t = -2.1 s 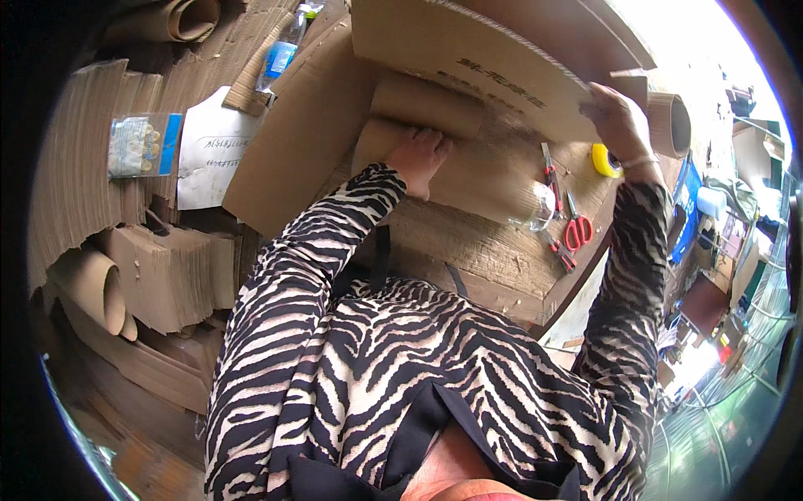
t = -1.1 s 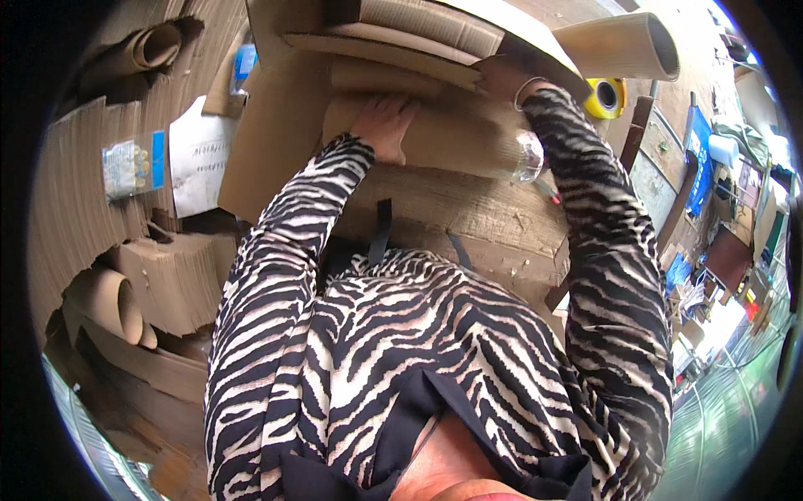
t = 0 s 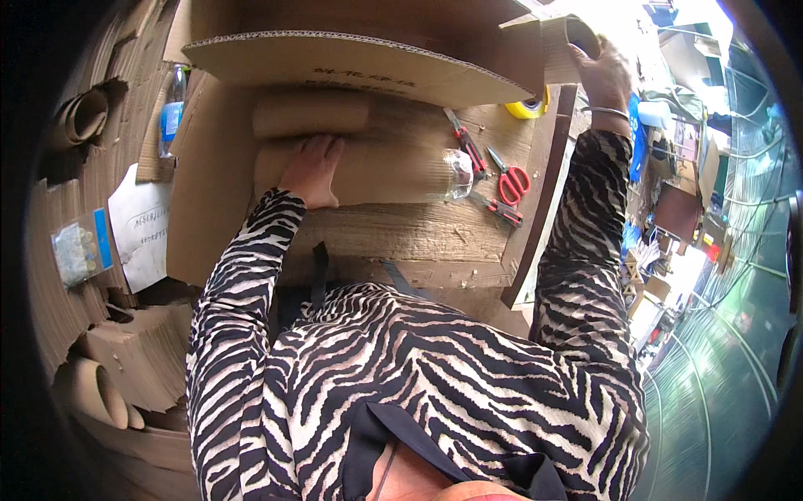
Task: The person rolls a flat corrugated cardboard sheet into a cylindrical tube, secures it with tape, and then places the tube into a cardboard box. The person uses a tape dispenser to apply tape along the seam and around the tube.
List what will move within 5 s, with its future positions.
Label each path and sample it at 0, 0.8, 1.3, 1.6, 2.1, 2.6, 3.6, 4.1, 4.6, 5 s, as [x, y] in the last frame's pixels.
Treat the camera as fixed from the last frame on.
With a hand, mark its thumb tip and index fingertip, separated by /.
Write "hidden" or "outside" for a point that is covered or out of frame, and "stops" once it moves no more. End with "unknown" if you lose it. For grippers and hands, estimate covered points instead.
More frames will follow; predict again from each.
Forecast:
printed cardboard box: [358, 60] [358, 60] [390, 70] [401, 68] [394, 56] [379, 74] [391, 69] stops
hollow cardboard tube: [562, 49] [571, 44] [575, 37] stops
left hand: [332, 201]/[337, 141] [328, 201]/[334, 140] [330, 199]/[335, 139] [337, 200]/[339, 140] [341, 199]/[349, 137] [331, 197]/[336, 138] [311, 198]/[317, 132] [309, 202]/[312, 136] [324, 201]/[323, 137] [333, 199]/[338, 136]
right hand: [559, 39]/[580, 33] [580, 21]/[589, 9] [465, 68]/[459, 57] [481, 76]/[472, 61] [507, 80]/[492, 66] [465, 63]/[456, 62] [501, 139]/[500, 135] [435, 155]/[429, 154] [444, 156]/[433, 151] [459, 154]/[446, 149]

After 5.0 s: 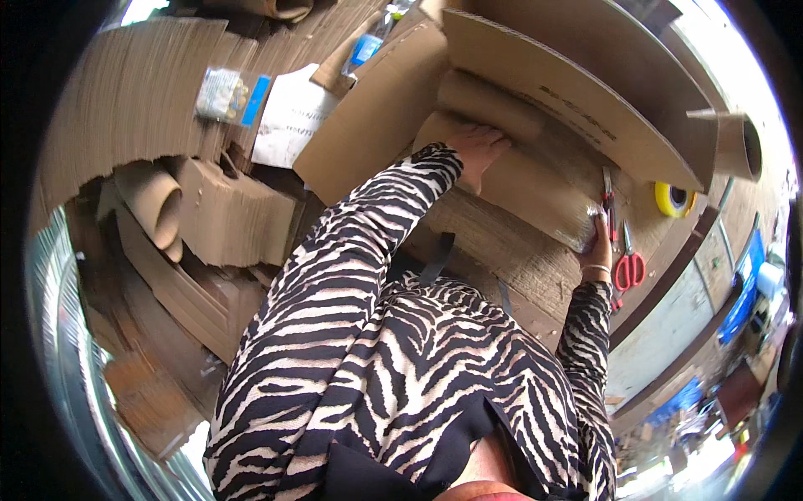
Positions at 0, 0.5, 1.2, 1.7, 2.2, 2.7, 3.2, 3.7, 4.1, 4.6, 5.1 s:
long cardboard tube with plastic-wrapped end: [514, 182] [524, 184] [494, 235] [492, 233] [491, 235] [498, 231] [494, 228] [496, 225] [501, 223] [515, 197] [514, 191]
left hand: [475, 190]/[506, 140] [480, 194]/[512, 144] [459, 242]/[495, 208] [450, 242]/[499, 218] [448, 242]/[496, 216] [451, 239]/[498, 210] [453, 236]/[500, 207] [454, 233]/[506, 203] [458, 230]/[513, 204] [466, 202]/[522, 169] [471, 199]/[523, 169]
right hand: [598, 217]/[590, 207] [606, 219]/[596, 211] [570, 282]/[570, 266] [566, 275]/[572, 258] [571, 277]/[574, 260] [573, 267]/[577, 253] [576, 267]/[576, 251] [579, 253]/[588, 243] [584, 258]/[575, 254] [598, 231]/[589, 228] [596, 235]/[582, 229]

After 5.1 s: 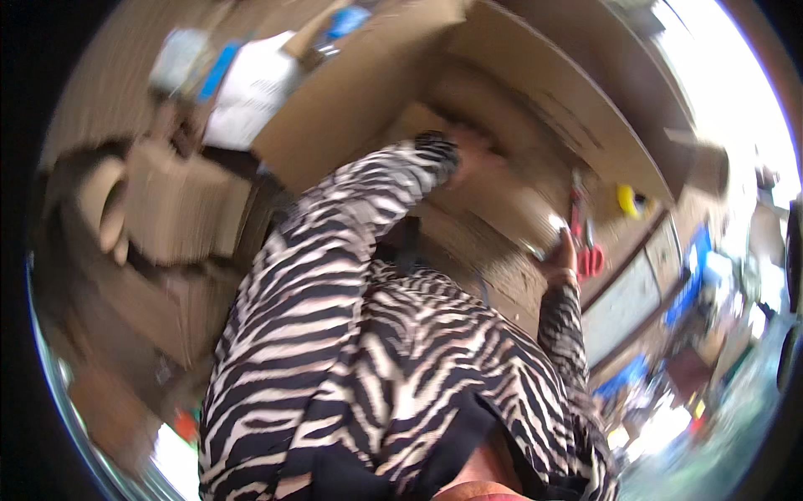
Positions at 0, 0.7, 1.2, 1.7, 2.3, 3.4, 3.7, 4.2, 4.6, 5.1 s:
long cardboard tube with plastic-wrapped end: [487, 182] [484, 181] [480, 182] [448, 217] [433, 231] [427, 249] [430, 243] [440, 238] [441, 232] [449, 213]
left hand: [446, 188]/[500, 161] [423, 171]/[477, 141] [428, 177]/[479, 144] [405, 218]/[450, 199] [404, 238]/[432, 217] [391, 260]/[427, 228] [394, 250]/[432, 215] [402, 230]/[442, 197] [412, 220]/[444, 190] [412, 220]/[451, 175]
right hand: [562, 227]/[548, 220] [551, 234]/[535, 222] [541, 213]/[532, 206] [509, 267]/[522, 247] [440, 207]/[447, 197] [412, 270]/[424, 246] [416, 260]/[424, 237] [422, 246]/[429, 218] [424, 235]/[433, 208] [436, 233]/[460, 184]

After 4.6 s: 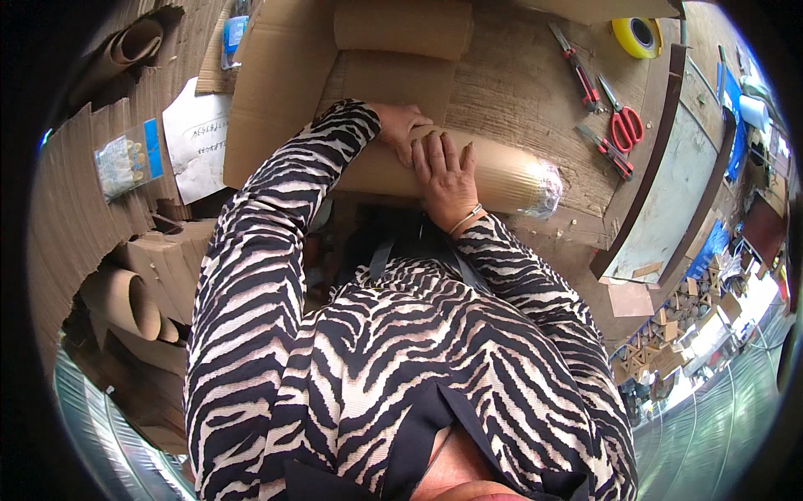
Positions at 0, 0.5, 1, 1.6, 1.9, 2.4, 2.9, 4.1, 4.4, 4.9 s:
long cardboard tube with plastic-wrapped end: [442, 164] [438, 141] [447, 133] [453, 101] [458, 101] [464, 167] [468, 155] [474, 87] [476, 70] [458, 144]
left hand: [405, 167]/[427, 120] [402, 167]/[418, 100] [397, 139]/[424, 90] [410, 112]/[429, 55] [412, 110]/[431, 57] [425, 173]/[441, 127] [429, 122]/[433, 99] [434, 104]/[455, 46] [440, 77]/[458, 36] [411, 153]/[432, 106]
right hand: [422, 176]/[416, 144] [434, 169]/[435, 105] [428, 151]/[424, 98] [502, 102]/[525, 67] [557, 117]/[553, 107] [501, 195]/[517, 158] [444, 169]/[435, 120] [471, 104]/[467, 57] [541, 78]/[572, 61] [547, 166]/[562, 159]

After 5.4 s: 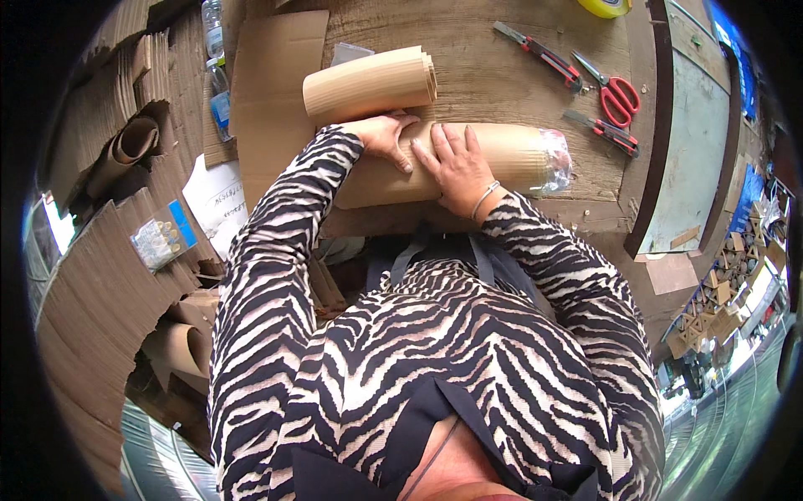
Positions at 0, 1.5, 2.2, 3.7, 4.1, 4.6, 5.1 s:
long cardboard tube with plastic-wrapped end: [445, 164] [444, 135] [434, 158] [449, 158] [454, 164] [449, 158] [460, 172]
short roll of corrugated cardboard: [370, 85] [370, 85] [370, 85] [383, 74] [349, 134] [499, 4] [499, 4]
red and black utility knife: [543, 55] [543, 55] [394, 121] [514, 92] stops
left hand: [403, 174]/[415, 119] [404, 176]/[396, 110] [429, 186]/[414, 139] [432, 186]/[425, 149] [440, 189]/[429, 149] [439, 197]/[425, 152] [422, 143]/[418, 136]
right hand: [438, 183]/[415, 140] [445, 126]/[433, 90] [438, 124]/[406, 105] [418, 59]/[416, 26] [392, 124]/[399, 116] [458, 112]/[472, 51] [461, 194]/[433, 163]

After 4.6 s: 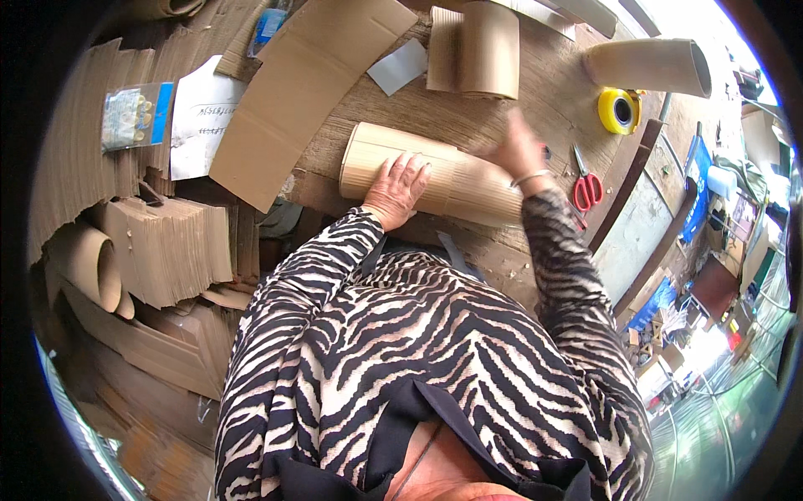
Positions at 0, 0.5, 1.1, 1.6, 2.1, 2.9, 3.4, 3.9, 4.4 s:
long cardboard tube with plastic-wrapped end: [442, 179] [442, 195] [437, 205] [444, 213] [439, 222] [434, 230] stops
yellow tape dispenser: [620, 110] [620, 110] [620, 110] [620, 110] [620, 110] [620, 110] [609, 127] [612, 187] [451, 261]
left hand: [414, 208]/[428, 165] [422, 156]/[418, 149] [428, 167]/[426, 164] [402, 212]/[421, 192] [390, 231]/[409, 213] [388, 249]/[405, 232] [387, 252]/[404, 233] [391, 248]/[409, 229] [407, 240]/[424, 227]
right hand: [473, 147]/[508, 108] [433, 213]/[428, 178] [429, 223]/[423, 201] [420, 238]/[415, 215] [576, 191]/[583, 184] [606, 124]/[615, 116] [608, 125]/[624, 124] [612, 188]/[616, 177] [453, 255]/[482, 222]

